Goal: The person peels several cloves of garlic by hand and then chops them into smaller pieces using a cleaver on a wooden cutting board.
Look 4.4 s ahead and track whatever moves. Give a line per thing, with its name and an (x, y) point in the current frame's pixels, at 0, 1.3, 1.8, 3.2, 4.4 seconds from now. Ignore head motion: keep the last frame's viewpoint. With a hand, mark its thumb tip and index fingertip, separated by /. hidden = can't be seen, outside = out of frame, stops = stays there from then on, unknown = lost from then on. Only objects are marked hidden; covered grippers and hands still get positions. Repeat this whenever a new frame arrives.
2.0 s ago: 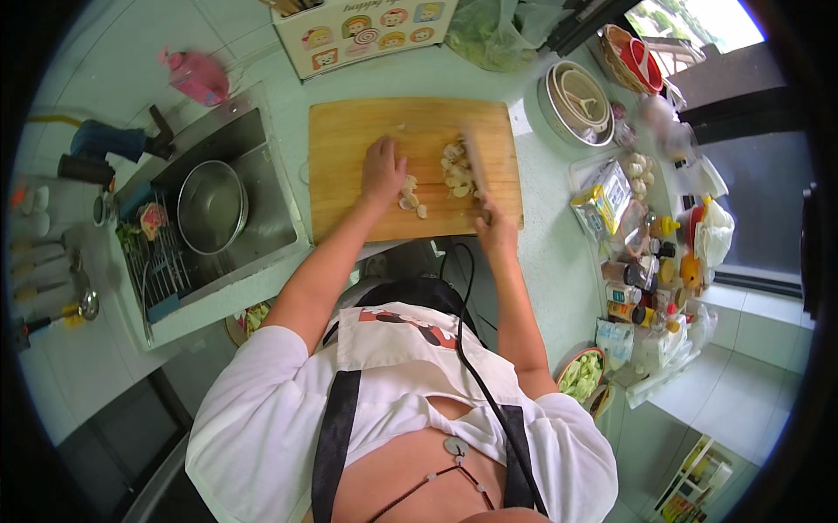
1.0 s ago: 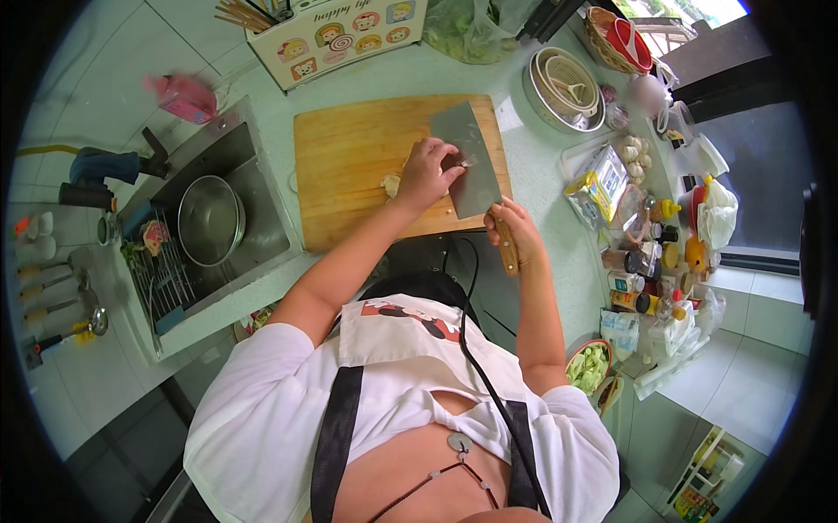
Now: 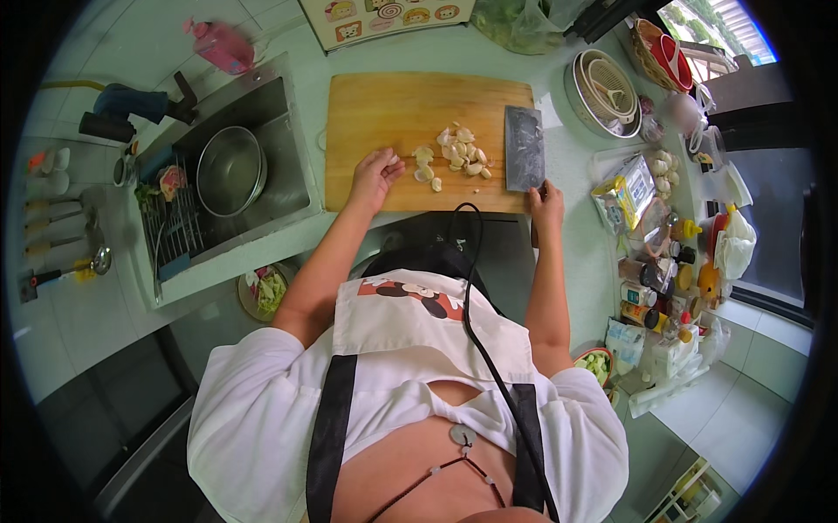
left hand: (388, 151)/(390, 153) (426, 153)/(428, 152) (438, 154)/(436, 153) (429, 178)/(426, 163) (404, 151)/(407, 151)
right hand: (532, 189)/(545, 180) (477, 163)/(476, 156) (453, 156)/(450, 153) (454, 167)/(460, 164) (415, 163)/(425, 147)

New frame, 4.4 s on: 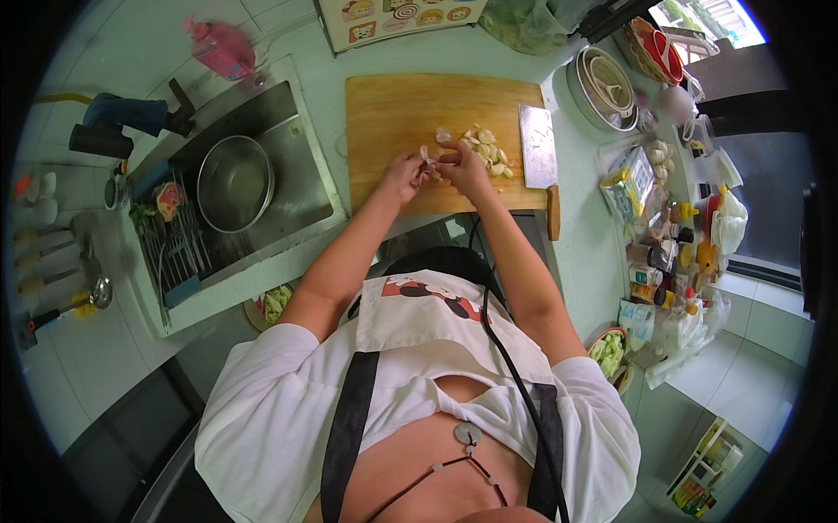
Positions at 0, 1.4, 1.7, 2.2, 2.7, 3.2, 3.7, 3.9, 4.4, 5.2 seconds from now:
pile of garlic cloves: (487, 152) (482, 148) (471, 159) (498, 167) stops
bunch of papery garlic skins: (424, 160) (415, 166) (408, 172) hidden hidden hidden hidden hidden hidden hidden
left hand: (421, 153)/(425, 153) (416, 154)/(418, 145) (409, 160)/(412, 151) (446, 152)/(442, 152) (470, 161)/(468, 157) (476, 167)/(472, 166) (459, 150)/(455, 153) (435, 149)/(431, 153) (413, 161)/(411, 160) (457, 147)/(457, 148)
right hand: (435, 166)/(442, 149) (480, 142)/(482, 131) (454, 143)/(457, 135) (481, 149)/(479, 149) (483, 154)/(483, 154) (482, 156)/(481, 158) (483, 165)/(483, 161) (484, 161)/(485, 151) (459, 144)/(460, 138) (481, 147)/(482, 141)

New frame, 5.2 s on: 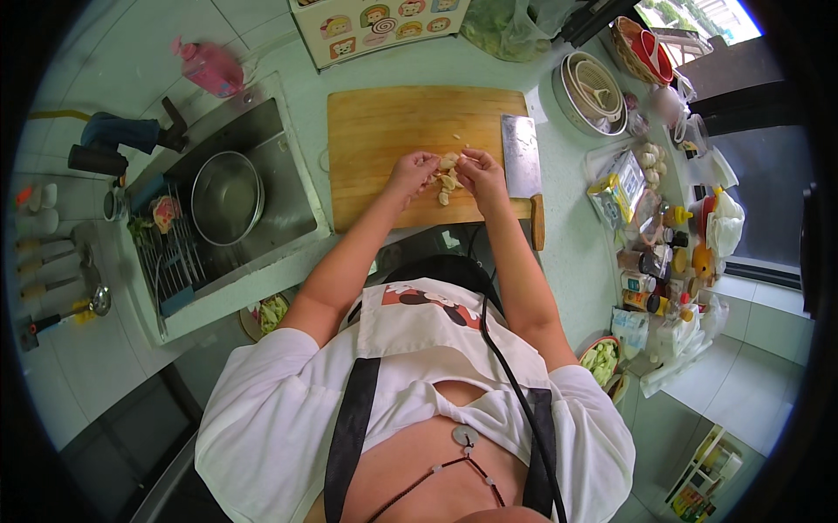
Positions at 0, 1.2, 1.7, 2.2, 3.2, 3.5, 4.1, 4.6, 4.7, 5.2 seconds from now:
bunch of papery garlic skins: hidden (417, 175) (393, 190) hidden hidden hidden (418, 181) (400, 185) (403, 187) (409, 185)
left hand: (438, 159)/(438, 160) (424, 173)/(418, 173) (394, 179)/(392, 172) (452, 174)/(452, 170) (445, 174)/(444, 172) (440, 174)/(441, 172) (419, 160)/(414, 171) (407, 162)/(400, 170) (414, 162)/(406, 168) (429, 164)/(428, 164)
right hand: (462, 158)/(463, 152) (439, 178)/(439, 177) (435, 174)/(438, 163) (465, 174)/(464, 173) (461, 169)/(455, 165) (455, 173)/(450, 166) (455, 171)/(452, 167) (446, 166)/(445, 166) stops

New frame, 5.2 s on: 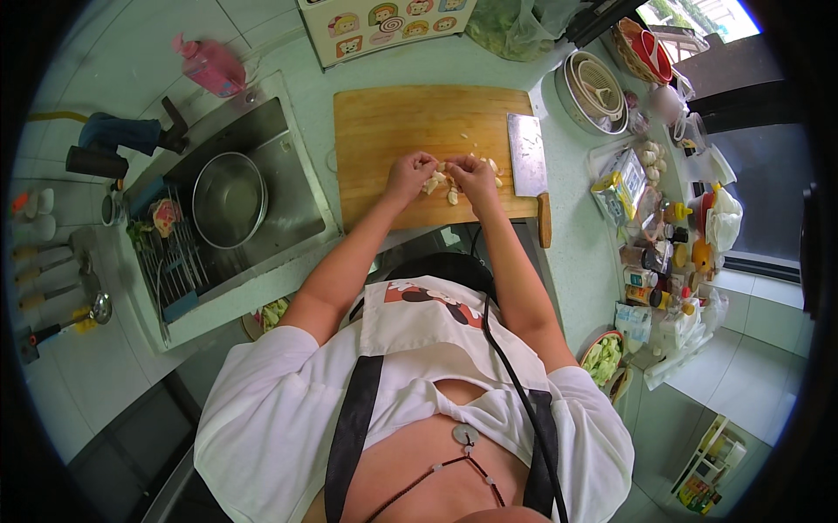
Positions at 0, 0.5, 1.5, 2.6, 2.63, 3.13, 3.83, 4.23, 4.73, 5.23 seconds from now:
bunch of papery garlic skins: (416, 185) (422, 184) hidden (424, 184) (423, 185) (426, 190) (425, 195) (435, 189) hidden hidden
large garlic clove: hidden hidden hidden hidden hidden hidden hidden (480, 160) (463, 166) (456, 160)
left hand: (436, 164)/(435, 164) (429, 156)/(433, 156) (448, 164)/(443, 162) (430, 158)/(431, 158) (430, 158)/(430, 158) (436, 169)/(433, 168) (431, 169)/(433, 171) (444, 162)/(439, 165) (455, 161)/(453, 161) (444, 157)/(443, 160)
right hand: (447, 165)/(447, 165) (451, 167)/(449, 165) (457, 166)/(460, 165) (452, 172)/(454, 171) (452, 171)/(454, 171) (458, 178)/(461, 176) (488, 167)/(495, 163) (487, 163)/(481, 167) (470, 164)/(469, 169) (465, 161)/(460, 161)

